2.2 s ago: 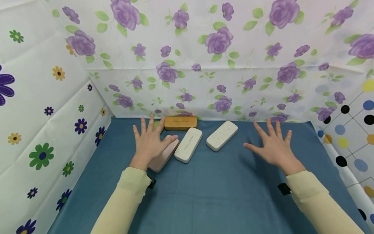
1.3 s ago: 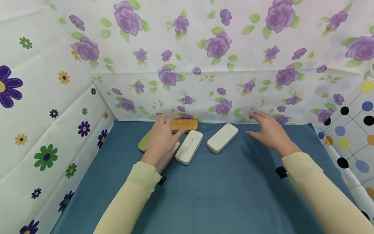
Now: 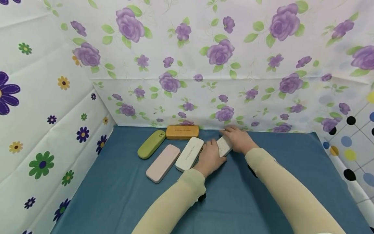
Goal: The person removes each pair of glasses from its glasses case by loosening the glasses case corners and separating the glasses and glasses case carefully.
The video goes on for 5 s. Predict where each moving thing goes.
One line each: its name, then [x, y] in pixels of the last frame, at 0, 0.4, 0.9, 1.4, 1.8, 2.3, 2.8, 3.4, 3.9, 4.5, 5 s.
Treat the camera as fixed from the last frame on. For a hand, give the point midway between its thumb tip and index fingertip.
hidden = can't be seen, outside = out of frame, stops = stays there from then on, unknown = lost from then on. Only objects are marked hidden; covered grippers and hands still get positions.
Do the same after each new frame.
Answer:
white patterned glasses case: [223, 146] [222, 146] [228, 150] [231, 162] stops
left hand: [217, 147] [217, 150] [218, 150] [219, 159] [218, 161] [216, 163] [216, 162] [215, 163] [215, 162] [214, 159] [213, 157]
right hand: [224, 139] [224, 140] [232, 148] [236, 161] [235, 163] [233, 164] [237, 162] stops

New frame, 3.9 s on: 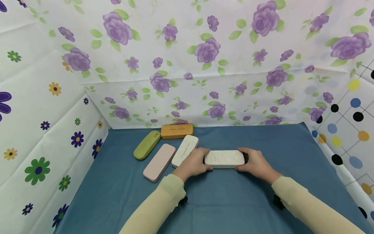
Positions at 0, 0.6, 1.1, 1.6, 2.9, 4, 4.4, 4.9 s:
left hand: [210, 157] [208, 154] [207, 153] [207, 152] [207, 150] [208, 147] stops

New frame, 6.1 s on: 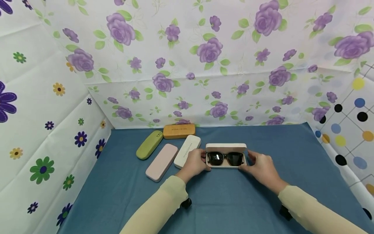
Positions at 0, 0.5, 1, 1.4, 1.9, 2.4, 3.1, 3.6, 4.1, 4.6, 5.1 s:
black sunglasses: [225, 159] [225, 158] [225, 158] [225, 157] [225, 157] [225, 157] [226, 159] [229, 157] [234, 150] [249, 129] [260, 129]
right hand: [239, 157] [228, 156] [226, 158] [227, 157] [227, 156] [226, 157] [230, 159] [234, 157] [239, 150] [254, 131] [264, 129]

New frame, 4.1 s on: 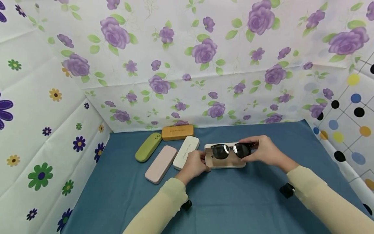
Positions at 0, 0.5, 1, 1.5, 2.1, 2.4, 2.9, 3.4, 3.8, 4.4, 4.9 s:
black sunglasses: [231, 150] [246, 129] [258, 128] [262, 131] stops
right hand: [237, 150] [251, 130] [261, 127] [265, 131] [266, 133] [266, 133] [265, 132] [265, 132] [265, 132] [266, 129] [256, 126]

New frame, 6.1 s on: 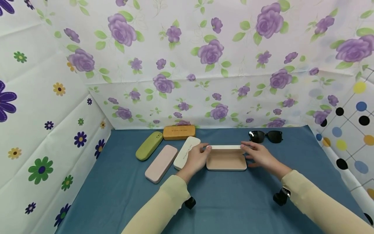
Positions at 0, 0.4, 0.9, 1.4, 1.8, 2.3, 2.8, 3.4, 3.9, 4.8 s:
left hand: [208, 143] [208, 144] [208, 145] [208, 145] [208, 146] [209, 147] [209, 148] [209, 150] [208, 151] [209, 161]
right hand: [237, 143] [237, 144] [236, 146] [236, 146] [237, 146] [237, 147] [238, 149] [238, 150] [238, 151] [238, 160]

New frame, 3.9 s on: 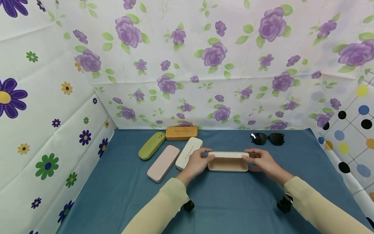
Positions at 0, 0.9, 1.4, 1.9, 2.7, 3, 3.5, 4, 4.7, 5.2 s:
white patterned glasses case: [228, 162] [228, 162] [228, 163] [229, 151] [230, 136] stops
left hand: [210, 151] [211, 161] [210, 159] [212, 149] [215, 135] [216, 134] [215, 135] [193, 143] [186, 159] [187, 160]
right hand: [240, 152] [239, 161] [238, 161] [238, 151] [238, 135] [240, 135] [240, 136] [225, 132] [194, 144] [195, 146]

